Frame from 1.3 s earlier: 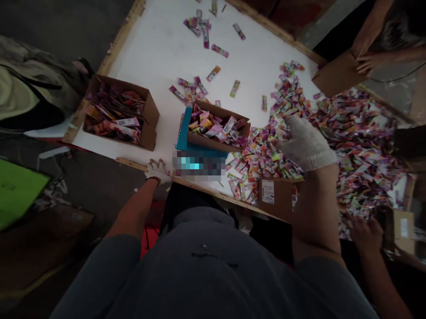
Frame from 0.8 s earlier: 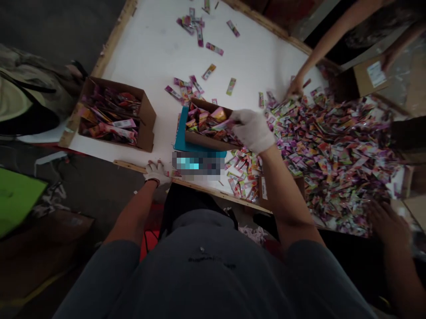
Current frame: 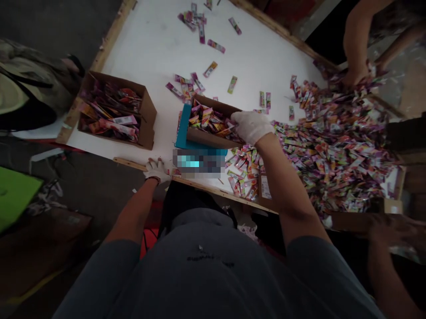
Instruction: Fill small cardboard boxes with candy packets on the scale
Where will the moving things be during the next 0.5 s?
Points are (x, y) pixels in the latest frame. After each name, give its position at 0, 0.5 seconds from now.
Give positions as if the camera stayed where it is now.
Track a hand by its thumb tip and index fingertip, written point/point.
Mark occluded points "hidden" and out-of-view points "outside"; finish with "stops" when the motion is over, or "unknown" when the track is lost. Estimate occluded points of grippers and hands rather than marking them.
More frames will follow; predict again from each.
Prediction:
right hand: (237, 127)/(231, 123) (235, 119)/(232, 105)

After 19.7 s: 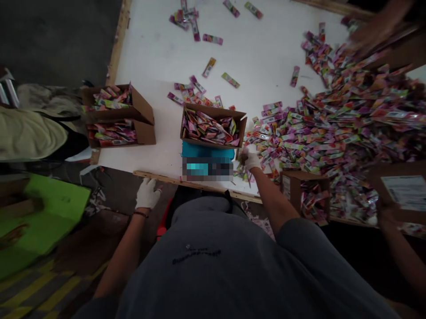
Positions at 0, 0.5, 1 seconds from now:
left hand: (159, 185)/(158, 182) (176, 172)/(177, 167) (172, 190)/(173, 185)

